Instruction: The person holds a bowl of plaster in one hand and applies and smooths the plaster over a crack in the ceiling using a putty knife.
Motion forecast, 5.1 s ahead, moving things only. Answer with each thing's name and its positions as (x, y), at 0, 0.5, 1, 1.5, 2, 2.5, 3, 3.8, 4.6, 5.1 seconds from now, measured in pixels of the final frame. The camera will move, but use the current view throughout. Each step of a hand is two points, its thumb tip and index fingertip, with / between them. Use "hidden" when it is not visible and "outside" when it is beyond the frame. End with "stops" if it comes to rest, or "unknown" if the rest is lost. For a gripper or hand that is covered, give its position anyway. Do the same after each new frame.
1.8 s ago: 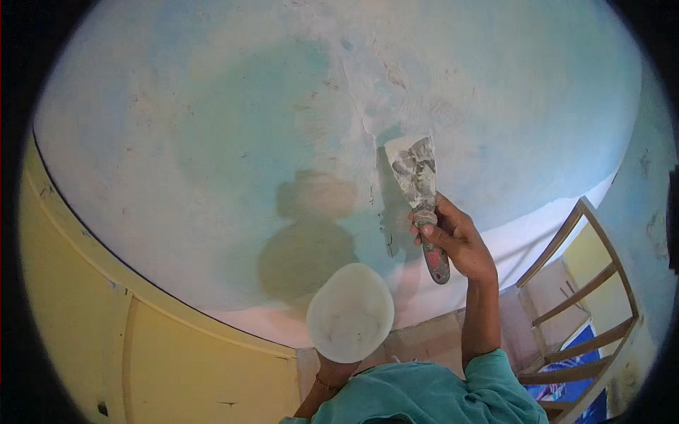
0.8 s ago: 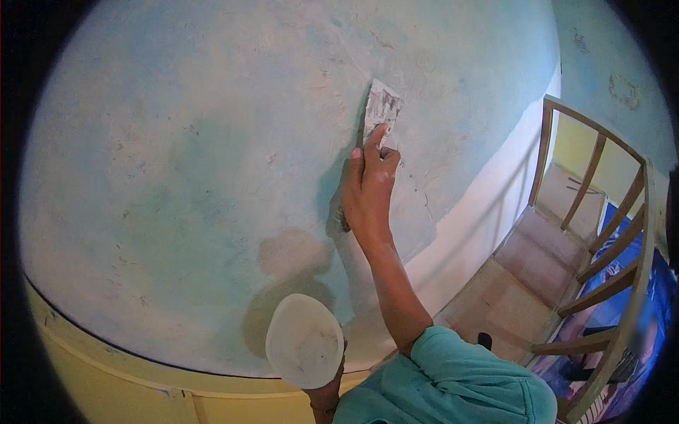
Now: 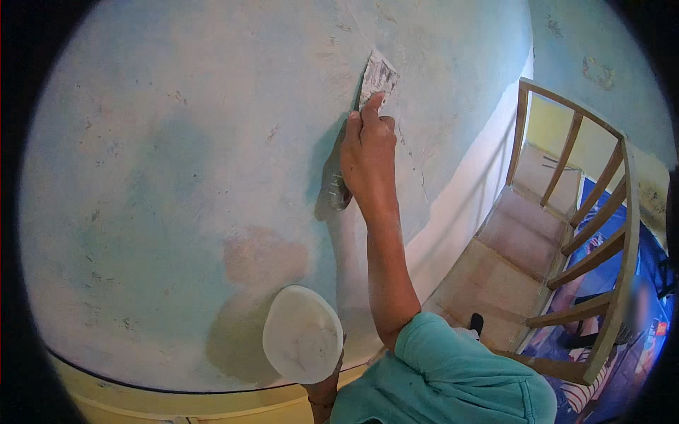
white plastic bowl: (302, 334) (332, 313) (348, 312) (358, 295) (365, 291) (372, 297) (349, 302) (354, 304) (375, 295) (447, 241)
putty knife: (369, 111) (389, 136) (376, 122) (386, 114) (395, 123) (377, 132) (369, 138) (388, 113) (414, 87) (410, 82)
left hand: (309, 352)/(305, 322) (318, 333)/(330, 303) (318, 316)/(345, 292) (327, 308)/(356, 287) (326, 293)/(359, 274) (332, 307)/(363, 289) (317, 306)/(358, 287) (373, 327)/(360, 290) (341, 309)/(361, 284) (422, 256)/(429, 231)
right hand: (355, 113)/(376, 101) (384, 128)/(392, 106) (367, 119)/(383, 103) (382, 108)/(392, 89) (385, 122)/(393, 99) (373, 126)/(379, 101) (367, 134)/(377, 111) (384, 118)/(393, 97) (418, 106)/(405, 78) (419, 93)/(398, 80)

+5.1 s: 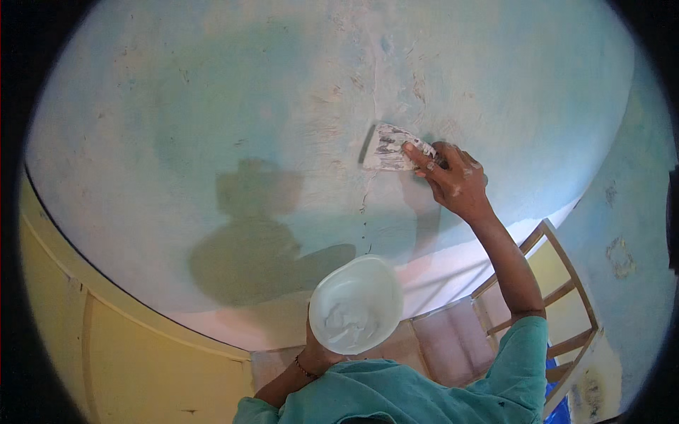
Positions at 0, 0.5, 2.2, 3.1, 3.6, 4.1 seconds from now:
white plastic bowl: (355, 305) hidden (364, 311) (336, 318) stops
putty knife: (418, 156) (428, 165) (399, 191) (372, 216) (374, 172) (377, 187)
right hand: (421, 171)/(405, 148) (434, 181)/(412, 157) (391, 205)/(394, 178) (366, 230)/(377, 203) (363, 186)/(382, 151) (370, 204)/(383, 171)

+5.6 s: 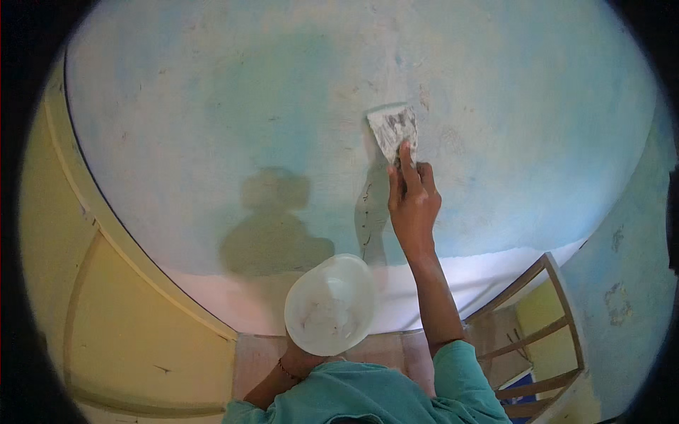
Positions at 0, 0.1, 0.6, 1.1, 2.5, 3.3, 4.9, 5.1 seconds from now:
putty knife: (402, 157) (399, 157) (404, 184) (391, 205) (415, 183) (392, 200) (399, 211) (398, 211)
right hand: (392, 173)/(404, 144) (389, 171)/(400, 144) (396, 197)/(405, 171) (386, 213)/(397, 188) (412, 194)/(412, 169) (388, 208)/(398, 182) (400, 205)/(389, 203) (400, 203)/(389, 201)

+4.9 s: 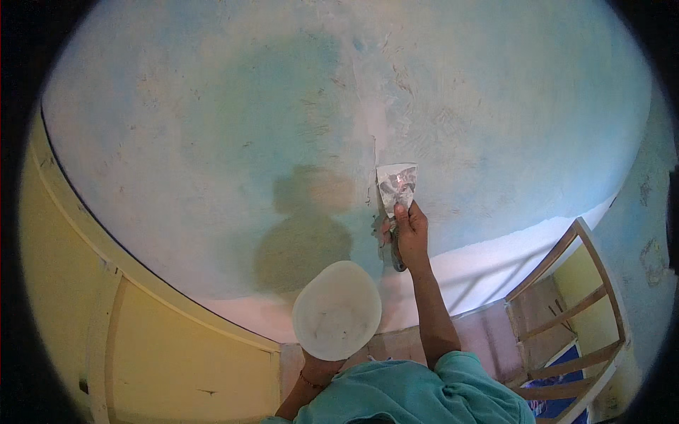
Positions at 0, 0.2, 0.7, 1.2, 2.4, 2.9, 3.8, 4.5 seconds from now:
putty knife: (399, 209) (397, 209) (399, 196) (407, 177) (423, 179) (409, 176) (401, 101) (416, 223)
left hand: (306, 323)/(328, 306) (323, 323)/(331, 300) (300, 317)/(330, 301) (305, 315)/(337, 299) (310, 320)/(336, 303) (331, 334)/(335, 302) unknown
right hand: (397, 202)/(388, 202) (397, 201)/(387, 200) (399, 186)/(389, 191) (403, 166)/(396, 174) (421, 166)/(412, 173) (407, 162)/(399, 172) (394, 83)/(388, 104) (412, 226)/(401, 221)

